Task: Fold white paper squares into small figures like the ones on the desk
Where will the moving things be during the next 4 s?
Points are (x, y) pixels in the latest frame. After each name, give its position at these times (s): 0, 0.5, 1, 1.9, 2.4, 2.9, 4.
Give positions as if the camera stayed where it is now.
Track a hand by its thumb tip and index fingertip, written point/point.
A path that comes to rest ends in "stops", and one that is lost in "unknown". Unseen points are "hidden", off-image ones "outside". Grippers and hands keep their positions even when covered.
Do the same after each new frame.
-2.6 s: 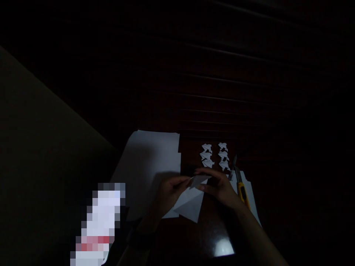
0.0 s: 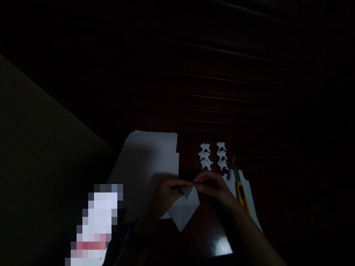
white folded paper square: (184, 205) (187, 190) (199, 193) (196, 196) (195, 199) (189, 195) (188, 198)
left hand: (187, 189)/(192, 184) (182, 182)/(185, 173) (185, 179)/(190, 173) (189, 184)/(193, 182) (186, 178)/(190, 181) (189, 182)/(186, 178) (186, 183)/(189, 175)
right hand: (198, 188)/(197, 182) (192, 194)/(193, 168) (200, 176)/(198, 174) (200, 181)/(195, 179) (194, 182)/(195, 182) (199, 180)/(198, 178) (197, 180)/(196, 178)

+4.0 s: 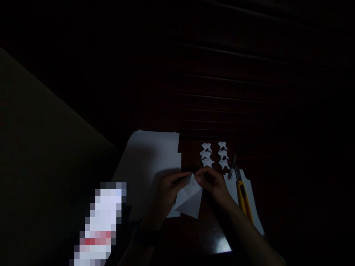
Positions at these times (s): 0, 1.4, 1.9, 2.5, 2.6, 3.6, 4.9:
white folded paper square: (189, 196) (192, 194) (195, 195) (195, 191) (194, 192) (196, 178) (192, 194)

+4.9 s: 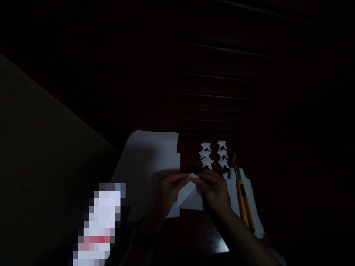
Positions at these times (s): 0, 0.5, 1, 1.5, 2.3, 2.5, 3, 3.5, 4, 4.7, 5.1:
white folded paper square: (190, 194) (188, 195) (184, 201) (183, 209) (203, 241) (205, 255) outside outside outside (196, 238) (192, 226)
left hand: (189, 178)/(190, 176) (190, 177)/(192, 178) (190, 180)/(191, 181) (191, 184)/(189, 185) (197, 206)/(192, 217) (201, 213)/(194, 223) (202, 231)/(202, 233) outside outside (209, 218)/(199, 217) (207, 206)/(200, 203)
right hand: (196, 179)/(194, 177) (192, 184)/(191, 182) (192, 190)/(191, 193) (191, 195)/(189, 198) (203, 214)/(203, 218) (204, 221)/(204, 226) (206, 234)/(210, 236) outside outside (200, 205)/(201, 205) (201, 188)/(201, 193)

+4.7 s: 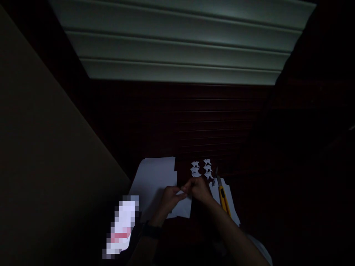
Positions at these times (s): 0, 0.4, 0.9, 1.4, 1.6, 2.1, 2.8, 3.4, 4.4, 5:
white folded paper square: (183, 205) (180, 199) (181, 190) (184, 194) (184, 194) (183, 191) (187, 190) (189, 185) (189, 192) (186, 192)
left hand: (188, 193)/(185, 197) (187, 187)/(185, 190) (184, 176)/(186, 183) (186, 177)/(186, 183) (186, 176)/(187, 181) (185, 174)/(184, 180) (187, 180)/(186, 178) (185, 177)/(186, 172) (187, 178)/(186, 183) (187, 178)/(186, 183)
right hand: (183, 187)/(185, 189) (184, 180)/(185, 184) (187, 179)/(189, 183) (188, 180)/(189, 185) (188, 180)/(190, 185) (189, 180)/(190, 184) (191, 178)/(191, 181) (192, 175)/(193, 179) (189, 181)/(192, 184) (185, 185)/(186, 177)

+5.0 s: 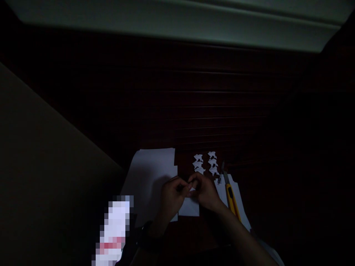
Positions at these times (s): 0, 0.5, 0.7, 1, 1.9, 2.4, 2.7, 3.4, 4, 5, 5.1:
white folded paper square: (190, 203) (188, 188) (187, 181) (187, 177) (191, 184) (195, 187) (193, 183) (190, 185) (191, 186) stops
left hand: (190, 184)/(190, 191) (183, 177)/(181, 175) (182, 177)/(181, 176) (182, 176)/(180, 170) (184, 181)/(187, 178) (192, 183)/(195, 184) (188, 180)/(190, 180) (187, 179)/(189, 181) (188, 180)/(191, 180) (190, 184)/(189, 177) (190, 185)/(190, 177)
right hand: (188, 193)/(189, 182) (196, 180)/(198, 172) (195, 178)/(198, 169) (194, 178)/(195, 174) (200, 175)/(199, 171) (202, 176)/(198, 176) (199, 174)/(200, 170) (196, 176)/(195, 182) (196, 177)/(195, 184) (193, 180)/(191, 178) (192, 181)/(190, 177)

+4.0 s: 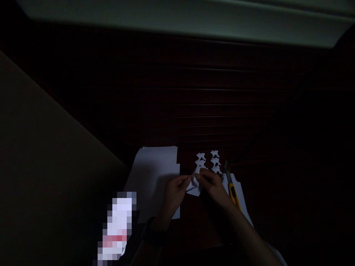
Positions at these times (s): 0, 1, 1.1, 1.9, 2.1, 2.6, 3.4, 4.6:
white folded paper square: (194, 184) (196, 185) (196, 185) (197, 179) (199, 178) (198, 179) (194, 183) (191, 187)
right hand: (199, 175)/(198, 182) (196, 178)/(194, 176) (195, 179)/(193, 175) (198, 176)/(203, 175) (199, 176)/(206, 174) (199, 178)/(206, 171) (198, 180)/(199, 170) (197, 186)/(195, 179)

